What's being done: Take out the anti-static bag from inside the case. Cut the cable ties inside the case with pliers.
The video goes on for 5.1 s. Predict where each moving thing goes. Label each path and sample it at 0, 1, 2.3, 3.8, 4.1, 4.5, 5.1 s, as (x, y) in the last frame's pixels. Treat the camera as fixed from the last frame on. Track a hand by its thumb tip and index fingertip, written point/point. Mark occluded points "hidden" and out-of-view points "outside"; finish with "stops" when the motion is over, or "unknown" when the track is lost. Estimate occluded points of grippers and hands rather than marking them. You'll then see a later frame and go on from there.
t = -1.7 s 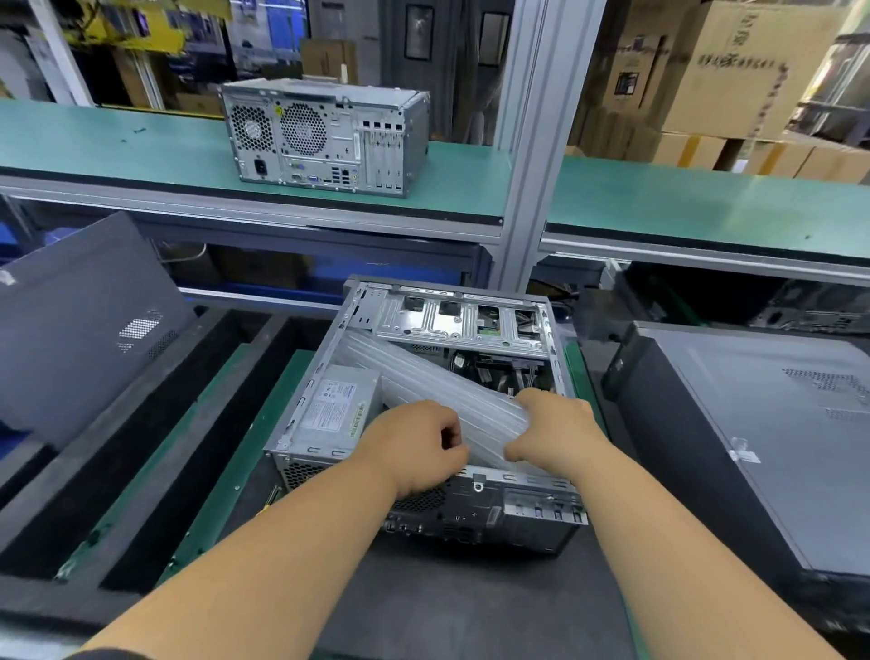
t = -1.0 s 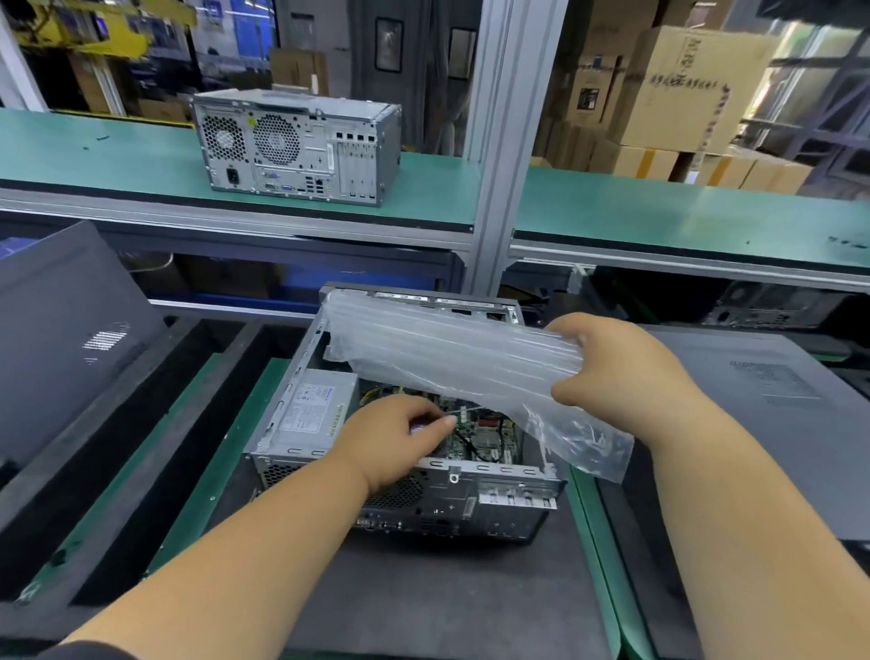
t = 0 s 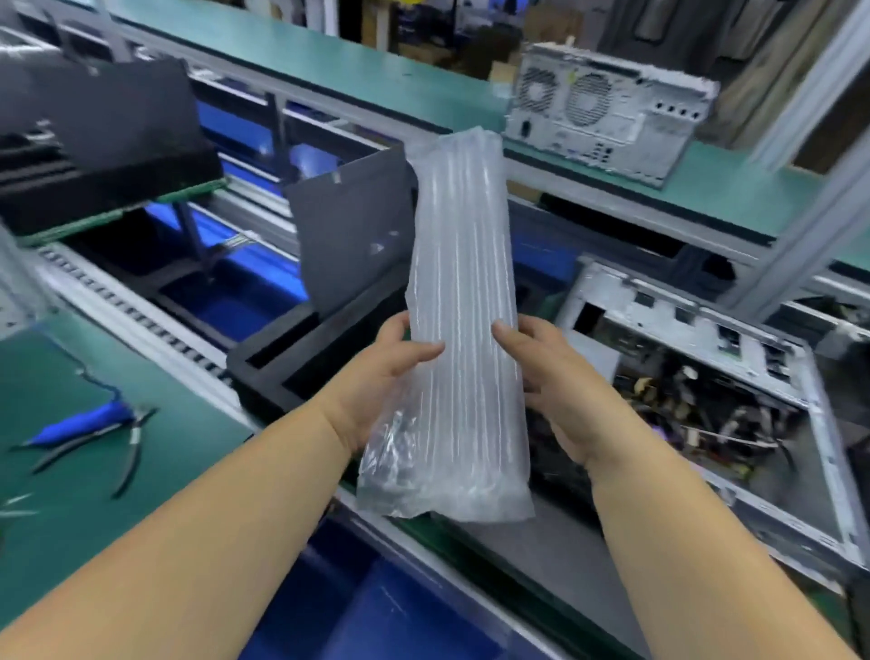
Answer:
clear ribbed anti-static bag: (459, 329) outside outside outside hidden hidden hidden
gray-handled cutting pliers: (120, 434) (120, 434) (120, 434) (193, 341) (272, 279) (549, 285) (782, 349)
left hand: (443, 348)/(435, 315) outside outside (180, 364)/(187, 364) (258, 311)/(264, 307) (505, 331)/(523, 326) (716, 379)/(733, 375)
right hand: (493, 324)/(500, 310) outside outside (274, 395)/(259, 395) (346, 369)/(338, 361) (528, 356)/(572, 317) (759, 390)/(831, 365)

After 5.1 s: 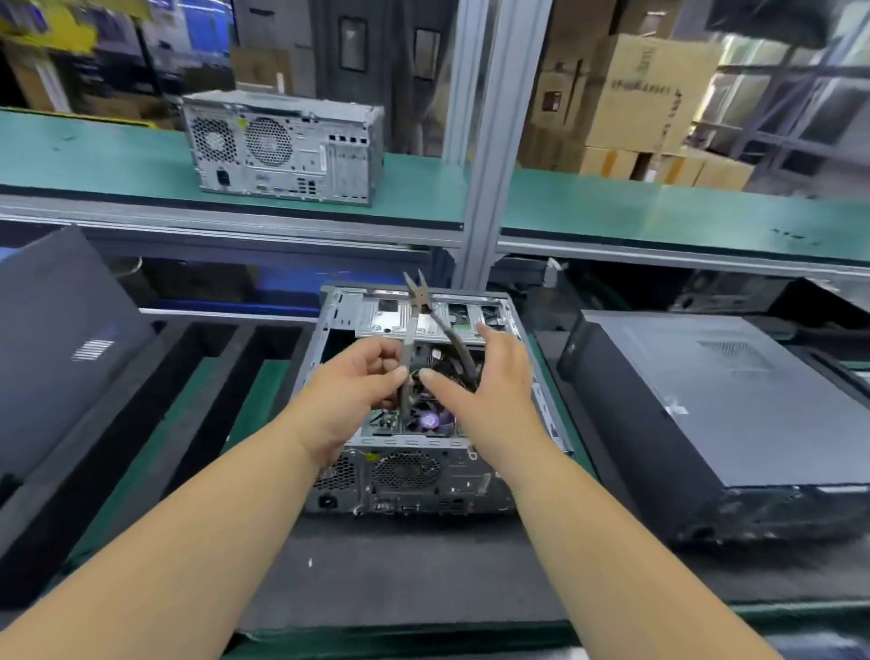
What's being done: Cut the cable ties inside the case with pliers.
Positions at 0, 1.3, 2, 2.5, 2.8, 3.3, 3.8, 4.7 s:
gray-handled cutting pliers: (428, 331) (532, 379) (522, 388) (514, 382) (517, 381) (534, 334) (506, 323) (203, 385)
small white cable tie: hidden hidden (495, 369) (491, 368) (491, 365) (474, 340) (438, 345) hidden
left hand: (404, 372)/(415, 362) (500, 394)/(490, 382) (487, 365)/(485, 372) (488, 366)/(484, 374) (487, 364)/(483, 371) (469, 334)/(467, 346) (432, 354)/(430, 355) (153, 431)/(164, 417)
right hand: (421, 372)/(473, 323) (529, 353)/(533, 392) (519, 363)/(525, 405) (517, 361)/(513, 397) (517, 363)/(516, 389) (547, 323)/(518, 346) (529, 314)/(470, 328) (182, 385)/(164, 404)

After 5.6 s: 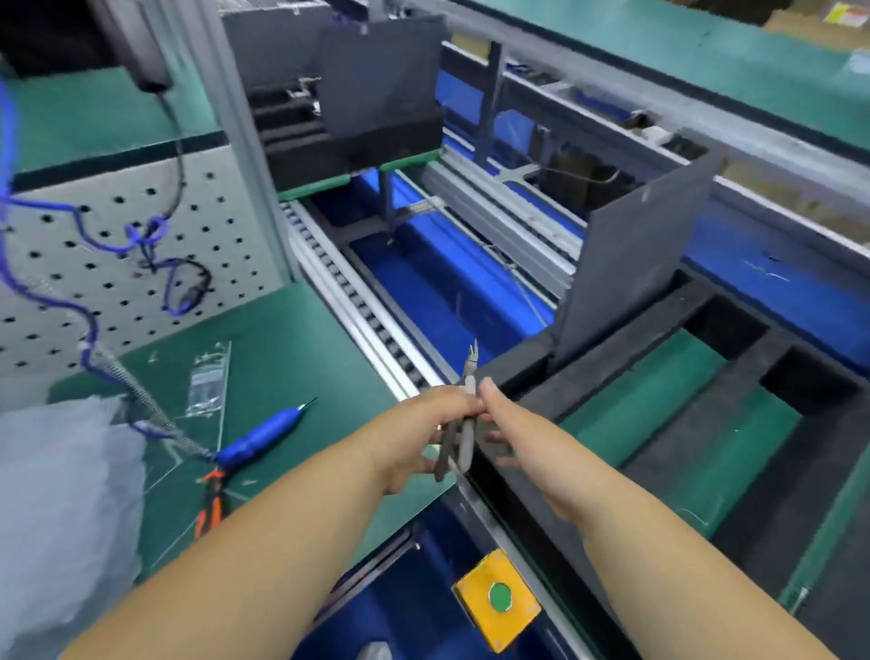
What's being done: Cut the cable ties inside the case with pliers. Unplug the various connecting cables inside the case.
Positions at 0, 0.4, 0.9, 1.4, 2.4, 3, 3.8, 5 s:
gray-handled cutting pliers: (465, 401) (370, 436) (345, 446) (341, 437) (341, 437) hidden hidden hidden
left hand: (486, 407)/(492, 413) (375, 475)/(360, 427) (353, 478)/(336, 431) (530, 421)/(546, 395) (691, 559)/(747, 534) outside outside outside
right hand: (481, 373)/(458, 394) (462, 383)/(442, 407) (454, 380)/(434, 403) (592, 431)/(584, 440) (769, 652)/(806, 655) outside/(830, 644) outside outside

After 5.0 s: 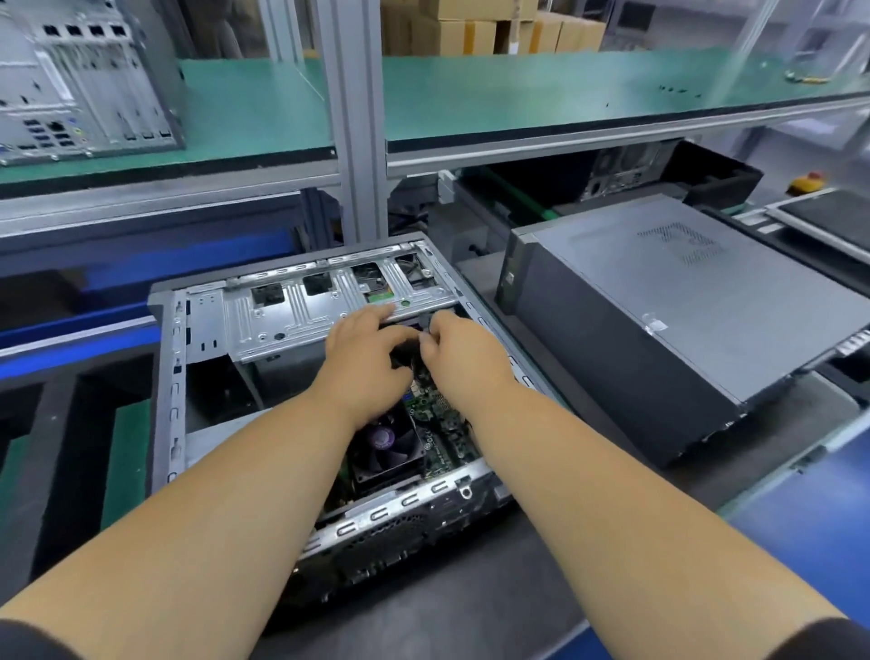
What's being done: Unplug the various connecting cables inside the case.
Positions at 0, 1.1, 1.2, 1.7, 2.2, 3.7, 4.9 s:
left hand: (406, 368)/(423, 329) (410, 394)/(423, 389) (420, 407)/(431, 399) (446, 371)/(452, 356) (449, 338)/(460, 342) (390, 387)/(414, 348) (377, 421)/(397, 383)
right hand: (427, 328)/(437, 340) (428, 355)/(438, 317) (435, 364)/(444, 320) (439, 321)/(438, 327) (466, 309)/(465, 302) (439, 342)/(436, 345) (443, 379)/(445, 381)

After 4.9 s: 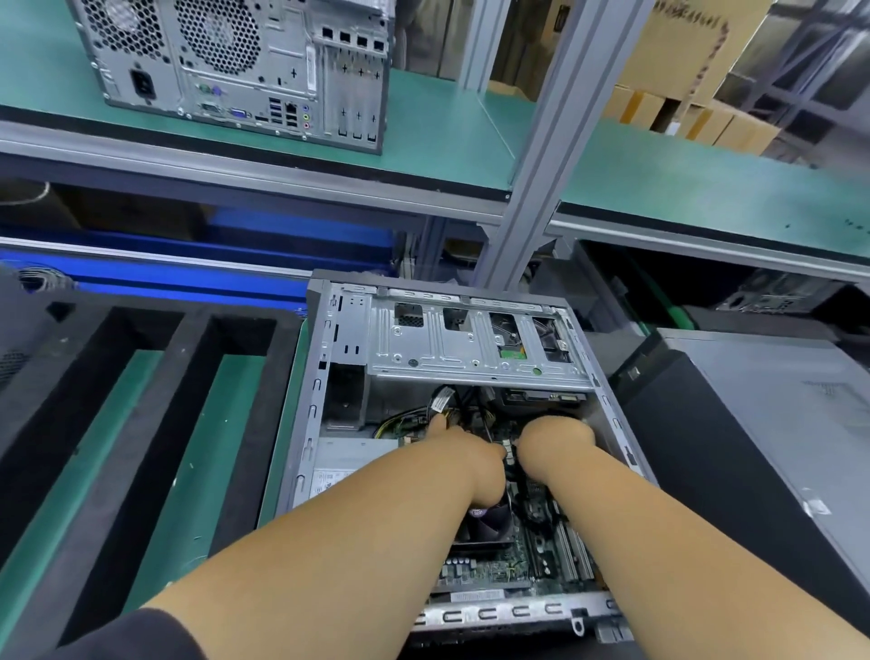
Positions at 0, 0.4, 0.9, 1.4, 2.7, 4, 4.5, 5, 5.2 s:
short black SATA data cable: hidden hidden hidden hidden (85, 497) (251, 455) (229, 457) (202, 459) (202, 459)
black power cable with connectors: hidden hidden hidden hidden hidden (467, 422) (467, 422) (496, 415) (503, 419)
left hand: (472, 482)/(495, 446) (475, 484)/(493, 455) (477, 481)/(490, 460) (475, 479)/(488, 456) (161, 362)/(204, 363) (263, 467)/(255, 463) (253, 376)/(253, 363) (469, 422)/(485, 413) (457, 427)/(458, 410)
right hand: (539, 458)/(538, 458) (547, 457)/(541, 469) (557, 465)/(550, 470) (545, 438)/(547, 449) (191, 398)/(187, 369) (527, 443)/(486, 443) (484, 426)/(490, 441) (541, 428)/(535, 457) (558, 436)/(547, 457)

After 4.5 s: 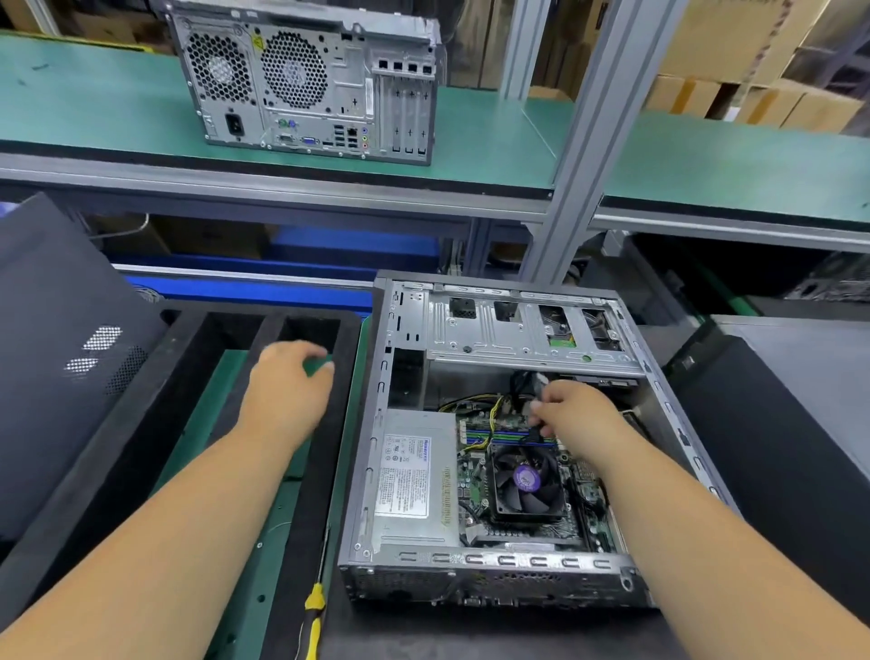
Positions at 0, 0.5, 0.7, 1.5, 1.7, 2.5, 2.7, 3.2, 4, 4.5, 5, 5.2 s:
short black SATA data cable: (310, 428) (291, 427) (291, 427) (291, 427) (291, 427) (291, 427) (291, 427) (291, 427) (291, 427) hidden hidden hidden
black power cable with connectors: (522, 400) (544, 396) (551, 402) (516, 408) (518, 407) (516, 405) (515, 405) (514, 405) (536, 413) (548, 347) (520, 355) (520, 354)
left hand: (328, 360)/(326, 351) (518, 398)/(533, 391) (506, 406)/(507, 394) (498, 427)/(507, 392) (497, 426)/(501, 391) (492, 431)/(494, 405) (488, 432)/(492, 409) (484, 439)/(489, 417) (510, 426)/(535, 389) (505, 310)/(500, 353) (439, 301)/(453, 321) (436, 305)/(453, 319)
right hand: (532, 407)/(539, 420) (588, 408)/(582, 434) (605, 415)/(594, 435) (515, 426)/(518, 400) (512, 413)/(522, 398) (533, 411)/(527, 398) (531, 410)/(529, 392) (530, 411)/(526, 382) (535, 417)/(528, 416) (567, 400)/(565, 401) (597, 483)/(570, 467) (585, 489)/(561, 466)

